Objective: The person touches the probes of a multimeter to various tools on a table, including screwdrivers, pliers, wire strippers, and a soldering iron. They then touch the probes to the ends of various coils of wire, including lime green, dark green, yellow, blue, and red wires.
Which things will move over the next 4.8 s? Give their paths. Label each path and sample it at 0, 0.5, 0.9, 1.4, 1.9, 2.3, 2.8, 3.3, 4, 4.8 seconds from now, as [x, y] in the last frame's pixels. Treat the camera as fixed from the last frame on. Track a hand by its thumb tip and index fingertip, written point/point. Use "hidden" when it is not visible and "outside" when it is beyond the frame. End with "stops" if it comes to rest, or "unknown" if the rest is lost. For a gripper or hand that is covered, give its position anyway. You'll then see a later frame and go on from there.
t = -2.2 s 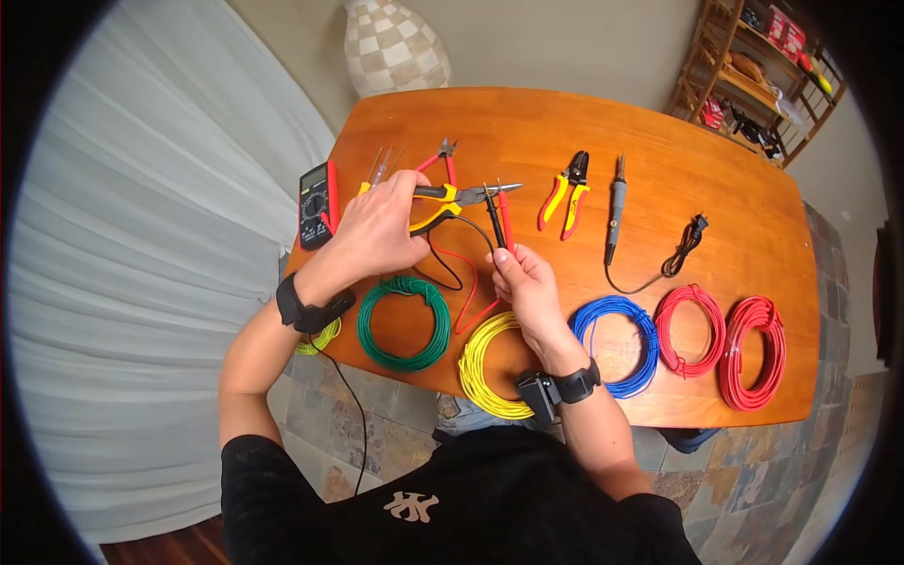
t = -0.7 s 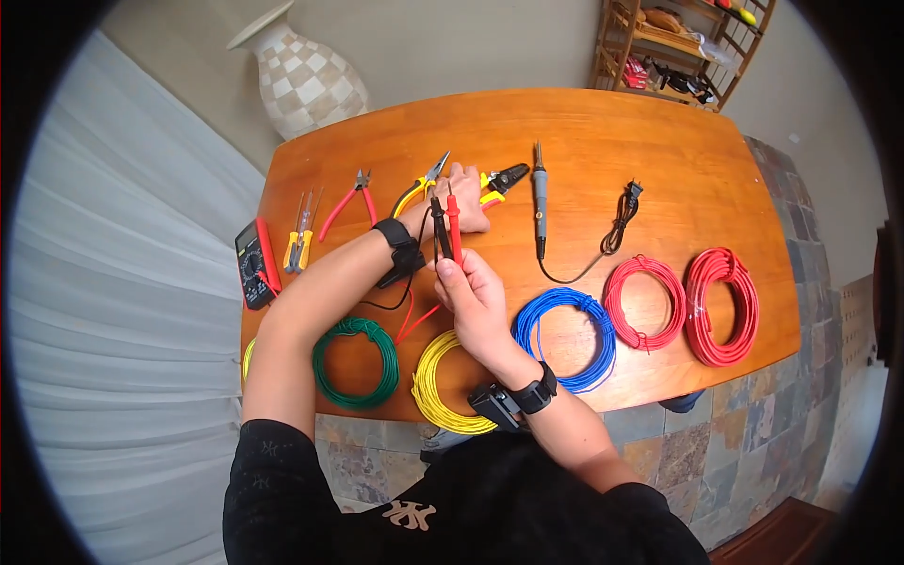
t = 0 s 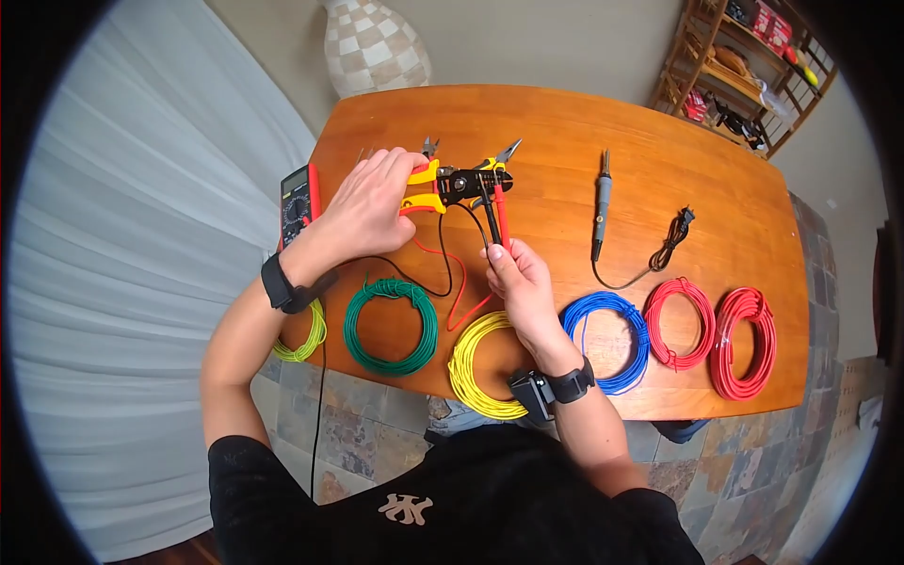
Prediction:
red and black multimeter probes: [497, 223] [492, 224] [509, 228] [537, 227] [541, 233] [631, 242] [628, 241] [635, 233] [592, 232] [461, 220]
yellow and red wire stripper: [439, 185] [432, 188] [507, 154] [562, 177] [555, 182] stops
gray soldering iron: [603, 202] [603, 202] [603, 202] [603, 202] [613, 191] [587, 213] [588, 220] [586, 206] [579, 199] [579, 199]
left hand: [397, 207]/[418, 165] [393, 214]/[411, 168] [498, 188]/[495, 137] [592, 200]/[557, 188] [612, 207]/[598, 200] [573, 241]/[565, 224] [574, 246]/[566, 232] [575, 230]/[566, 216] [473, 155]/[467, 149] [347, 198]/[340, 197]
right hand: [492, 247]/[481, 256] [489, 248]/[478, 258] [502, 252]/[489, 251] [524, 253]/[514, 245] [535, 265]/[525, 259] [618, 267]/[603, 267] [620, 269]/[606, 268] [627, 263]/[612, 263] [577, 281]/[559, 276] [463, 260]/[449, 259]

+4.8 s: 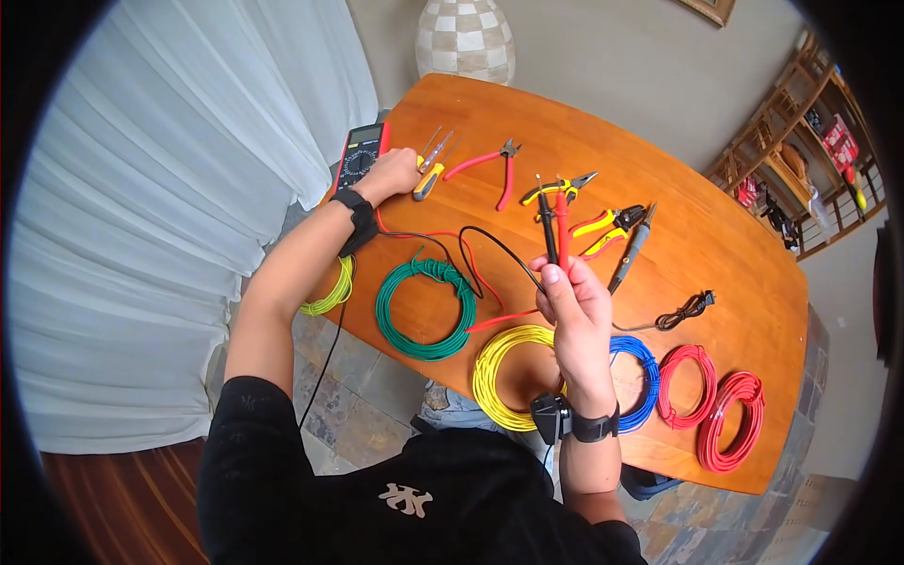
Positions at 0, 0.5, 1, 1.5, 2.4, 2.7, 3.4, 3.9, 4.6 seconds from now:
red and black multimeter probes: [557, 232] [531, 244] [532, 248] [547, 241] [541, 241] [539, 244] [518, 252] stops
yellow-handled screwdriver: [420, 161] [468, 197] [469, 201] [419, 140] hidden hidden [425, 157] stops
clear voltage tester screwdriver: [434, 153] [434, 153] [434, 153] [434, 153] [437, 153] [430, 149] [449, 183] [469, 221] [416, 171]
left hand: [417, 169]/[409, 165] [451, 210]/[457, 186] [452, 220]/[459, 196] [416, 158]/[408, 146] [431, 166]/[419, 162] [419, 167]/[416, 180] unknown
right hand: [548, 269]/[532, 264] [531, 276]/[515, 279] [533, 279]/[517, 283] [541, 273]/[525, 274] [536, 273]/[521, 273] [535, 273]/[520, 274] [522, 282]/[508, 289] stops

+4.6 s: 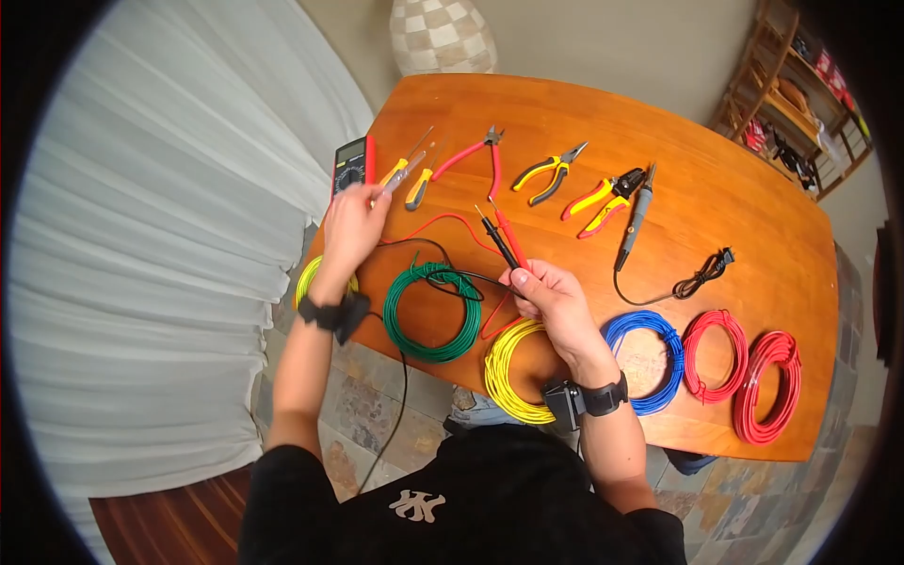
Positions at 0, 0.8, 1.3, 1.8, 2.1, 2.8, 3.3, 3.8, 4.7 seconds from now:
red and black multimeter probes: [506, 242] [513, 235] [508, 240] [509, 240] [508, 240] [514, 234] [518, 232] [532, 227] [533, 226]
yellow-handled screwdriver: [427, 175] [412, 174] [461, 217] [451, 215] [453, 218] [426, 178] hidden hidden hidden
clear voltage tester screwdriver: [397, 179] [409, 180] [418, 180] stops
red-handled diagonal cutters: [482, 153] [482, 153] [482, 153] [482, 153] [482, 153] [482, 153] [490, 150] [495, 193] [477, 155]
left hand: [388, 197]/[383, 192] [406, 193]/[393, 190] [436, 247]/[431, 224] [430, 244]/[424, 223] [433, 248]/[426, 226] [429, 187]/[409, 176] [485, 193]/[453, 158] [449, 233]/[465, 173] [466, 209]/[447, 149]
right hand: [515, 272]/[502, 282] [522, 265]/[510, 276] [517, 268]/[505, 279] [518, 270]/[506, 280] [517, 269]/[505, 279] [522, 264]/[508, 273] [524, 261]/[512, 269] [535, 254]/[521, 263] [534, 254]/[522, 264]

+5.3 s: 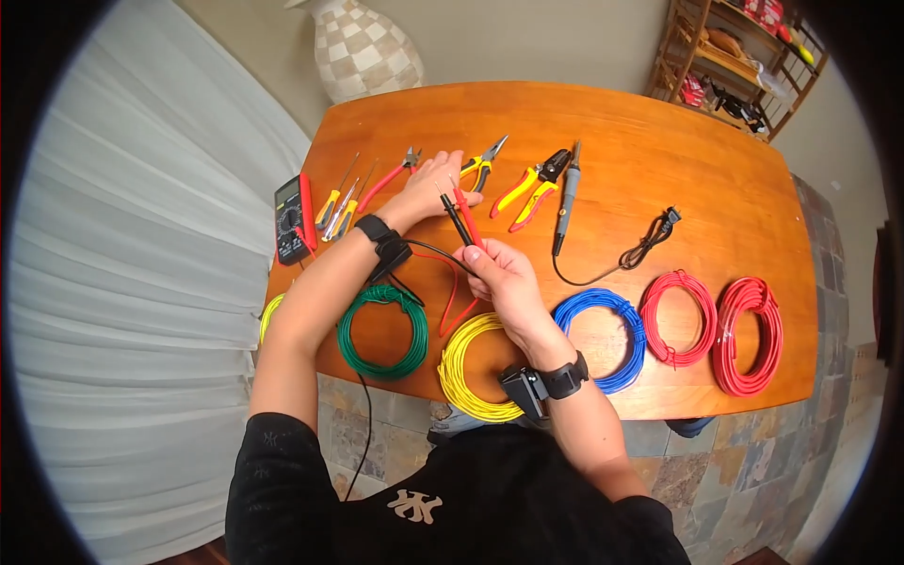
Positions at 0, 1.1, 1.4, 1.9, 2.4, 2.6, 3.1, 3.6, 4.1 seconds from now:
red and black multimeter probes: [463, 220] [463, 217] [467, 215] [470, 215] [488, 206] [488, 206] [479, 210] [486, 213] [506, 218]
yellow and black needle-nose pliers: [480, 164] [412, 199] [434, 170] [466, 167] stops
yellow and red wire stripper: [538, 184] [538, 184] [538, 184] [538, 184] [504, 163] [447, 169] [421, 191] [509, 170] [520, 158]
left hand: [480, 197]/[455, 153] [398, 250]/[388, 196] [430, 217]/[415, 175] [509, 199]/[494, 162] [482, 197]/[482, 155] [422, 202]/[427, 157] [384, 228]/[393, 179] [515, 197]/[492, 157] [576, 196]/[556, 196]
right hand: [467, 249]/[455, 258] [470, 247]/[457, 257] [470, 248]/[457, 257] [474, 248]/[457, 254] [486, 238]/[471, 243] [487, 235]/[473, 242] [481, 239]/[467, 246] [487, 244]/[470, 245] [504, 252]/[489, 247]

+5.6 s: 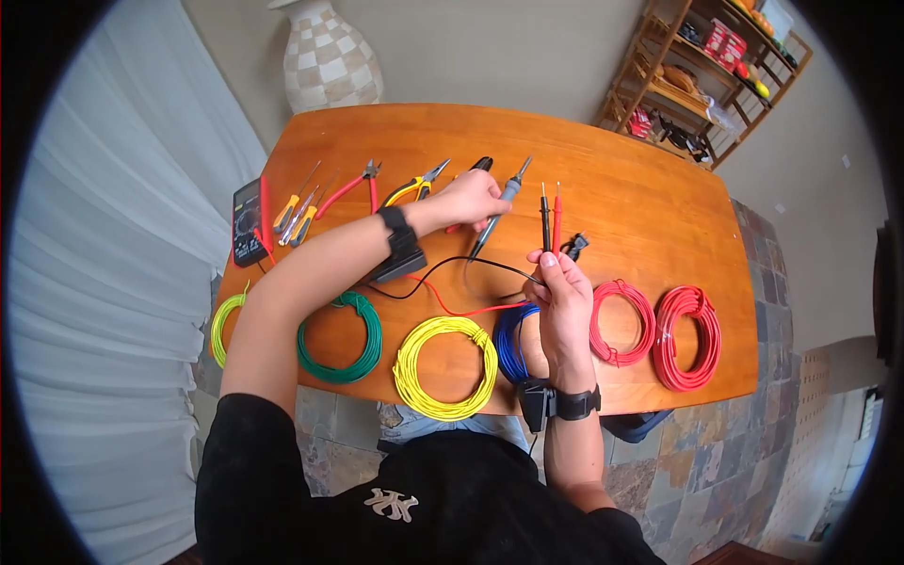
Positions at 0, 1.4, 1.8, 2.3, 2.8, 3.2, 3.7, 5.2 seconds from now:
red and black multimeter probes: [551, 226] [491, 248] [476, 232] [503, 229] [536, 225] [565, 221] [591, 258] [555, 200]
dark green wire coil: [338, 338] [338, 338] [371, 408] [390, 442] [339, 431] [273, 413] [272, 404] [310, 335]
left hand: [506, 209]/[492, 210] [190, 441]/[182, 432] [265, 491]/[261, 488] [364, 426]/[368, 433] unknown
right hand: [546, 254]/[529, 257] [489, 273]/[478, 269] [483, 256]/[478, 254] [464, 245]/[480, 242] unknown

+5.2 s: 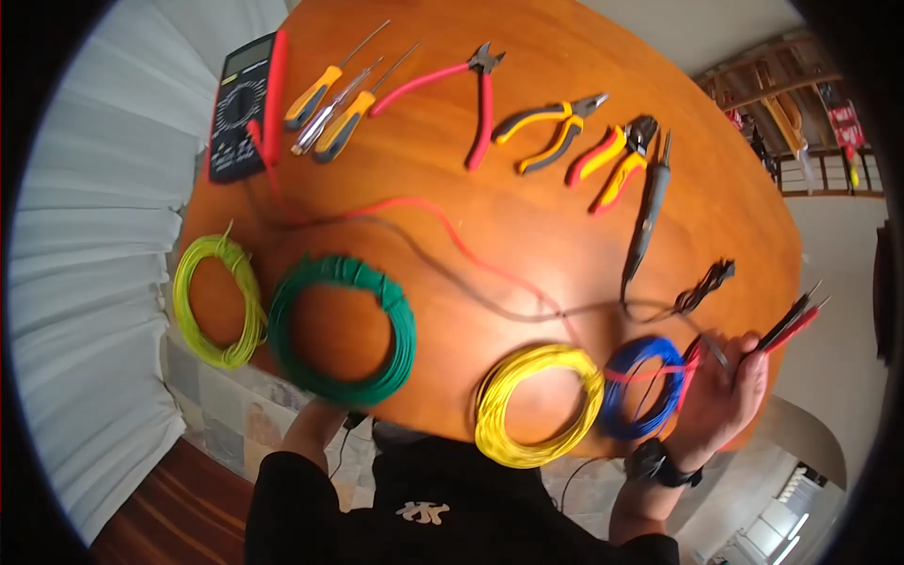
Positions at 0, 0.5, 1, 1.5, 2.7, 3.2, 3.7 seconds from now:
red and black multimeter probes: [791, 323] [798, 363] [781, 324] [772, 320] [690, 360] [697, 331] hidden
yellow-handled screwdriver: [331, 75] [331, 75] [318, 70] [308, 69] [616, 368] [313, 79] [331, 85]
left hand: [379, 351]/[384, 354] [282, 434]/[299, 434] [321, 125]/[322, 99] [309, 98]/[295, 84] [600, 390]/[580, 342] [304, 98]/[292, 74] [389, 142]/[342, 129]
right hand: [762, 350]/[745, 337] [769, 390]/[755, 366] [759, 354]/[744, 336] [749, 353]/[733, 338] [684, 392]/[658, 412] [685, 366]/[664, 387] unknown

